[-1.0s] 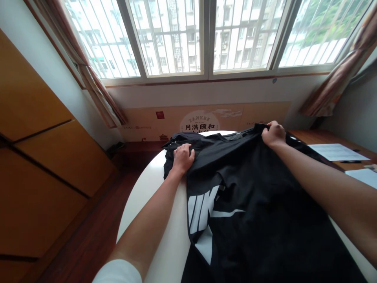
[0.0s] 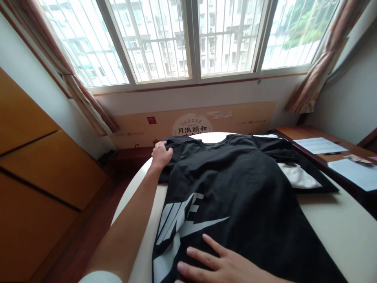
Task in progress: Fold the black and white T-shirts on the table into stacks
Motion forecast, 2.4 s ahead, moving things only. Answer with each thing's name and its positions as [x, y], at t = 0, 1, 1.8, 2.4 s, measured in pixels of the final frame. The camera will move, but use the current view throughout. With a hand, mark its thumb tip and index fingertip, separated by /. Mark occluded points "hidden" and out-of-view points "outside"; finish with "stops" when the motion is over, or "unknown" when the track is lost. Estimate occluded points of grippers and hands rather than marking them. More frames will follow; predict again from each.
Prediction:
left hand: [170, 149]/[167, 143] [181, 158]/[174, 150] stops
right hand: outside outside/[213, 258] [274, 142]/[273, 142] [264, 137]/[269, 133]

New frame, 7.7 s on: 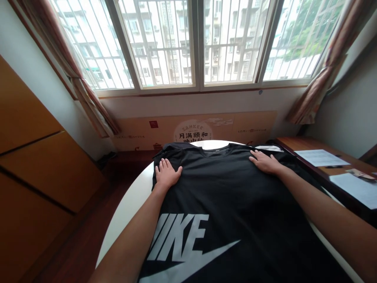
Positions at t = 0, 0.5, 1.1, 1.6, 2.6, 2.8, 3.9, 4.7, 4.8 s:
black Nike T-shirt: [226, 219] [229, 219] [231, 219] [230, 219] [211, 220] [209, 222] [209, 225] [209, 221] [207, 220]
left hand: [180, 166]/[166, 159] [181, 167]/[166, 160] [181, 167]/[166, 160] [180, 167]/[166, 160] [179, 168]/[165, 161] [179, 168]/[166, 161] [179, 168]/[166, 160] [205, 157]/[206, 157] [204, 151]/[205, 151]
right hand: [250, 156]/[250, 151] [264, 154]/[266, 151] [287, 151]/[292, 150] [260, 139]/[256, 136] [212, 175]/[209, 165] [231, 215]/[227, 202] [232, 230]/[228, 228] [238, 242]/[228, 240] [238, 242]/[229, 242]

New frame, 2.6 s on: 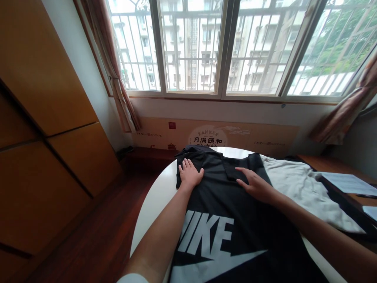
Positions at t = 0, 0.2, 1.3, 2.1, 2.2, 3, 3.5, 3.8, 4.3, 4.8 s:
left hand: [202, 168]/[188, 160] [202, 168]/[189, 159] [202, 168]/[189, 159] [227, 162]/[228, 162] [226, 156]/[227, 156] [226, 155]/[217, 148] [220, 162]/[215, 147] [218, 165]/[217, 151] [228, 162]/[224, 161] [231, 160]/[224, 155]
right hand: [237, 179]/[234, 169] [259, 221]/[254, 208] [263, 236]/[256, 233] [270, 248]/[259, 244] [270, 249]/[260, 247] [263, 249]/[254, 247] [268, 244]/[260, 243] [271, 267]/[247, 248] outside outside

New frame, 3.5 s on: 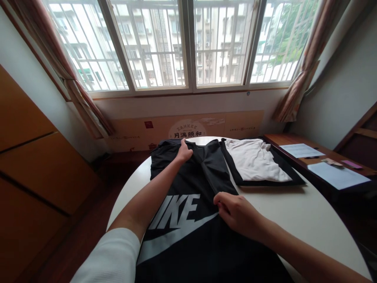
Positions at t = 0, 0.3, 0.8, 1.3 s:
left hand: [190, 152]/[185, 139] [189, 155]/[188, 143] [197, 151]/[195, 151] [200, 148]/[194, 145]
right hand: [221, 207]/[215, 207] [219, 221]/[202, 214] outside outside/[205, 270]

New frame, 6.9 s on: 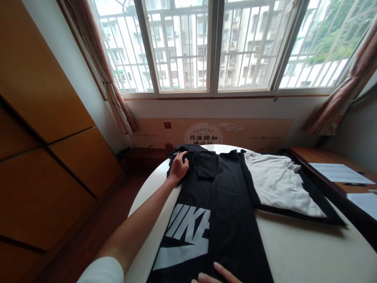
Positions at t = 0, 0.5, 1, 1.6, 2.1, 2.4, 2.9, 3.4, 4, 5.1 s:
black Nike T-shirt: [212, 214] [220, 214] [222, 214] [224, 218] [224, 218] [225, 218] [224, 215] stops
left hand: [186, 158]/[188, 151] [232, 168]/[235, 167] [202, 168]/[205, 166] [205, 185]/[207, 176] [205, 185]/[207, 177] [206, 185]/[207, 175] [206, 186]/[208, 175] [208, 188]/[209, 177] [207, 184]/[206, 170] [219, 154]/[220, 155]

